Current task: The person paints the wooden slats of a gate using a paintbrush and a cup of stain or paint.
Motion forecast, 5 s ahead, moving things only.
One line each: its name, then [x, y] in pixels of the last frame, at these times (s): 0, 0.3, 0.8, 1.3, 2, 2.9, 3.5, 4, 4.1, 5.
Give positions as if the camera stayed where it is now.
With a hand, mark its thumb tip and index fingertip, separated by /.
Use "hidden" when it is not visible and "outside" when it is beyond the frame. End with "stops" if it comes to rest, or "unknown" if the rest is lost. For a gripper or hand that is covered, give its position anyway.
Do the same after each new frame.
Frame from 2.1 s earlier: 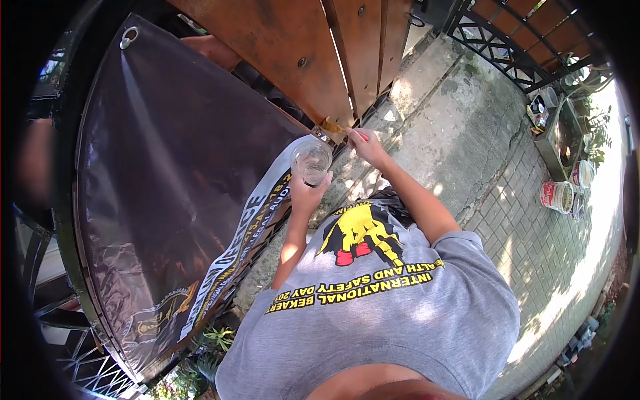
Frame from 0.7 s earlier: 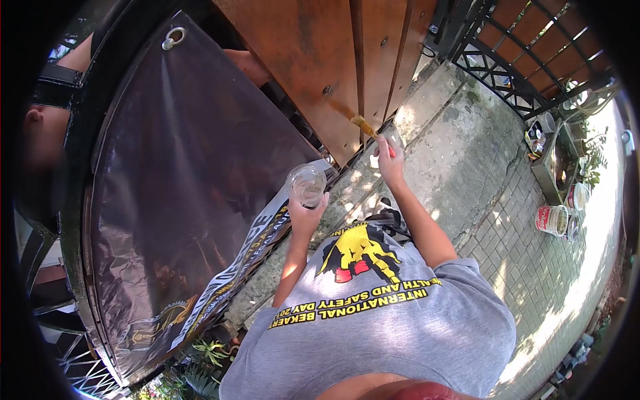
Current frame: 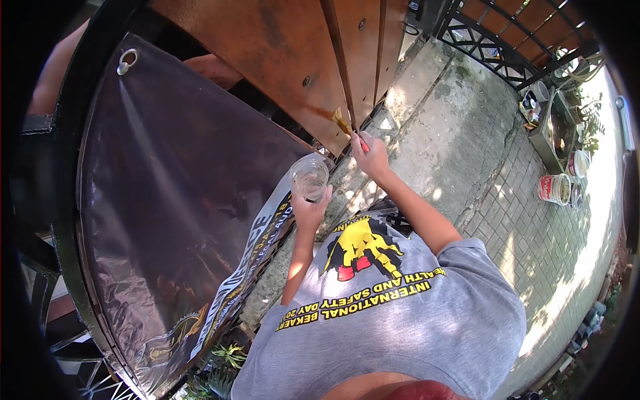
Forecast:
paintbrush with red-tipped wooden handle: [348, 129] [349, 128] [347, 129] [343, 137] [359, 139] [346, 140] [341, 148] [338, 152] [346, 139] [339, 162]
clear plastic cup: [310, 178] [305, 181] [307, 177] [306, 176] [304, 179] [304, 179] [308, 181] [324, 176] [324, 176] [315, 186]
left hand: [331, 188]/[311, 175] [326, 189]/[307, 177] [328, 188]/[309, 174] [326, 185]/[308, 172] [325, 187]/[305, 175] [325, 187]/[305, 175] [328, 191]/[307, 177] [344, 187]/[322, 169] [343, 187]/[323, 171] [335, 197]/[315, 181]
right hand: [353, 133]/[359, 144] [354, 133]/[357, 141] [354, 138]/[361, 145] [346, 149]/[355, 155] [360, 140]/[368, 152] [358, 144]/[359, 160] [353, 155]/[359, 160] [349, 159]/[361, 161] [354, 148]/[365, 152] [353, 162]/[360, 169]

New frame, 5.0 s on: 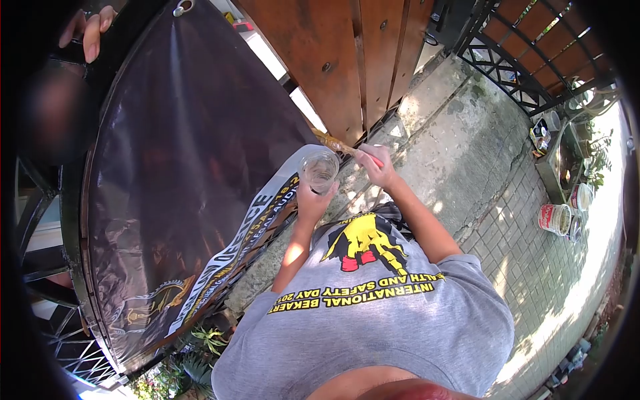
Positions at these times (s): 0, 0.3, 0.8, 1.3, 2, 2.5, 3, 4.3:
paintbrush with red-tipped wooden handle: [346, 149] [360, 131] [353, 138] [356, 131] [361, 131] [361, 130] [358, 135] [347, 134]
clear plastic cup: [319, 170] [318, 169] [319, 166] [320, 165] [313, 168] [312, 171] [304, 172] [317, 163]
left hand: [337, 183]/[320, 166] [337, 182]/[316, 163] [338, 179]/[317, 161] [338, 178]/[318, 160] [333, 178]/[313, 162] [331, 181]/[311, 165] [324, 182]/[302, 166] [335, 176]/[314, 157]
right hand: [359, 150]/[365, 159] [366, 141]/[369, 151] [368, 136]/[371, 153] [360, 130]/[365, 145] [366, 132]/[371, 143] [372, 133]/[374, 149] [369, 136]/[372, 151] [358, 136]/[361, 145]

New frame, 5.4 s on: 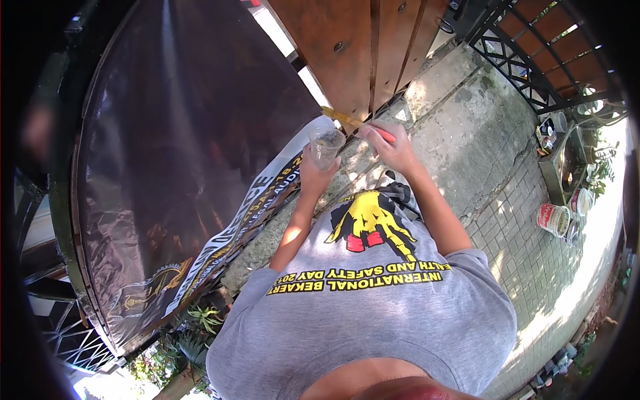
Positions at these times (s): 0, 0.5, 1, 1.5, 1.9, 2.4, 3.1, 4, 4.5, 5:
paintbrush with red-tipped wooden handle: [357, 124] [349, 108] [353, 110] [351, 111] [350, 111] [356, 108] [367, 107] [370, 115] [368, 127] [376, 132]
clear plastic cup: [325, 146] [321, 149] [328, 148] [323, 148] [323, 150] [338, 142] [341, 146] [316, 158] [308, 162] [321, 165]
left hand: [341, 159]/[317, 142] [339, 162]/[316, 145] [343, 162]/[322, 144] [338, 161]/[316, 144] [339, 163]/[318, 146] [351, 159]/[329, 138] [348, 163]/[333, 136] [332, 172]/[318, 152] [328, 171]/[313, 155] [334, 184]/[318, 157]
right hand: [365, 130]/[364, 132] [356, 112]/[357, 120] [366, 106]/[360, 123] [368, 106]/[358, 120] [364, 108]/[360, 130] [371, 103]/[367, 118] [378, 107]/[371, 123] [370, 109]/[375, 122] [375, 122]/[369, 137] [383, 128]/[377, 140]

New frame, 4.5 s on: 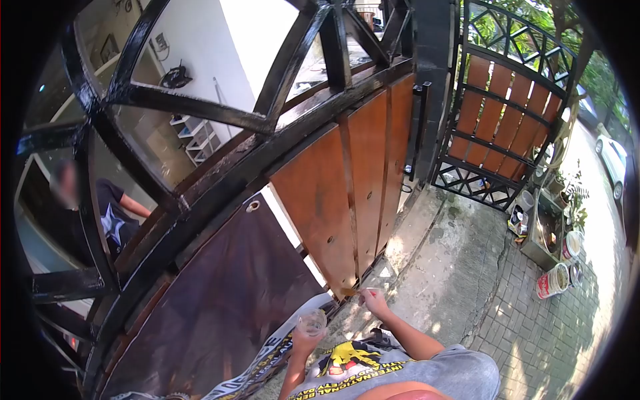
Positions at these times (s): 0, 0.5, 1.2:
clear plastic cup: [311, 325] [322, 326] [341, 324]
left hand: [328, 330]/[314, 319] [334, 340]/[318, 321] [351, 335]/[334, 317]

